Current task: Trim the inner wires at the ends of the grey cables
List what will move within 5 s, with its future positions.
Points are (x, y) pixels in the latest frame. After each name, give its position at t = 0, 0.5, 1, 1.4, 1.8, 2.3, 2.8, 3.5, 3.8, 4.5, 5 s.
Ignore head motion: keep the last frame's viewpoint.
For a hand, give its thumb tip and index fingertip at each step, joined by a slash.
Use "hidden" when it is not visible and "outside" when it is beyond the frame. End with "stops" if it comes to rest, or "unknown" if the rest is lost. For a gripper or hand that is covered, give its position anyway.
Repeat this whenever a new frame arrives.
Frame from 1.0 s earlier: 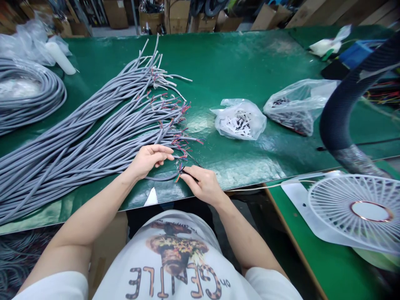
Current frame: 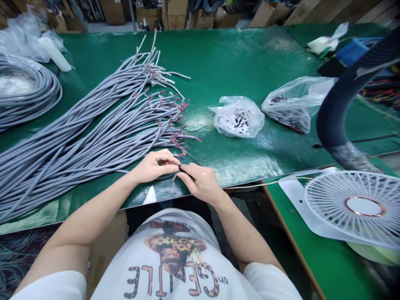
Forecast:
small black wire cutters: (184, 171) (178, 174) (177, 174) (189, 164) (229, 171) (224, 169) (188, 161) (220, 143) (220, 149) (222, 149) (243, 148)
grey cable with coloured inner wires: (159, 178) (158, 181) (159, 182) (161, 176) (164, 173) (164, 173) (160, 171) (157, 166) (158, 159) stops
thin black pointed tool: (193, 158) (193, 158) (193, 158) (193, 158) (193, 158) (193, 158) (193, 158) (193, 158) (193, 158) (209, 144) (228, 149)
left hand: (178, 168)/(180, 166) (177, 170)/(174, 173) (178, 170)/(173, 173) (168, 155)/(165, 156) (243, 116)/(235, 114) (171, 150)/(169, 148) (174, 166)/(173, 165) (172, 168)/(171, 165) (167, 161)/(170, 150) (148, 165)/(150, 155) (153, 168)/(149, 143)
right hand: (178, 174)/(177, 171) (173, 178)/(175, 175) (172, 178)/(176, 176) (184, 169)/(183, 162) (225, 169)/(220, 164) (215, 165)/(209, 165) (176, 165)/(181, 158) (203, 144)/(202, 147) (217, 149)/(216, 145) (221, 154)/(216, 145) (238, 152)/(237, 144)

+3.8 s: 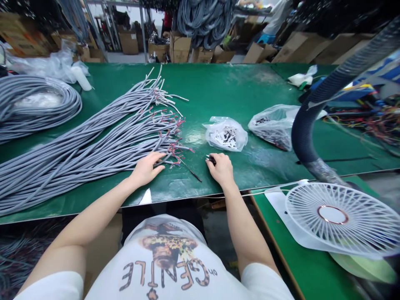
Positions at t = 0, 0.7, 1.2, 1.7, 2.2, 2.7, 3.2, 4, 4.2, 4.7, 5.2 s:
small black wire cutters: (212, 160) (212, 160) (231, 160) (239, 159) stops
thin black pointed tool: (192, 173) (202, 155) (220, 161) (237, 166) stops
left hand: (164, 166)/(167, 157) (148, 168)/(150, 159) (151, 172)/(150, 150) (151, 159)/(149, 143) (111, 142)/(111, 138) (148, 175)/(151, 170) (167, 165)/(165, 154) (179, 175)/(181, 160) (173, 180)/(172, 162) (178, 188)/(175, 164) (180, 206)/(191, 208)
right hand: (208, 159)/(208, 157) (212, 164)/(208, 156) (227, 163)/(226, 156) (187, 179)/(182, 174) (162, 196)/(155, 187) (189, 167)/(189, 158) (184, 160)/(181, 154) (187, 172)/(181, 164) (206, 175)/(207, 163) (193, 175)/(188, 163) (183, 176)/(170, 171)

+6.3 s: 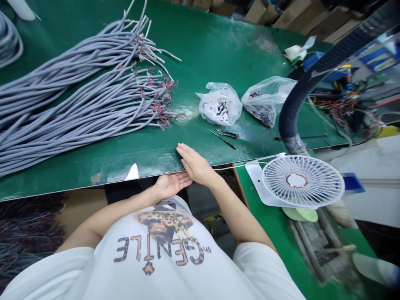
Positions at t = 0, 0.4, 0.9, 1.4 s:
left hand: (179, 171)/(188, 166) (178, 172)/(185, 165) (210, 147)/(223, 151) (229, 111)/(221, 97)
right hand: (186, 164)/(175, 154) (190, 181)/(177, 173) (237, 186)/(232, 178) (238, 175)/(238, 166)

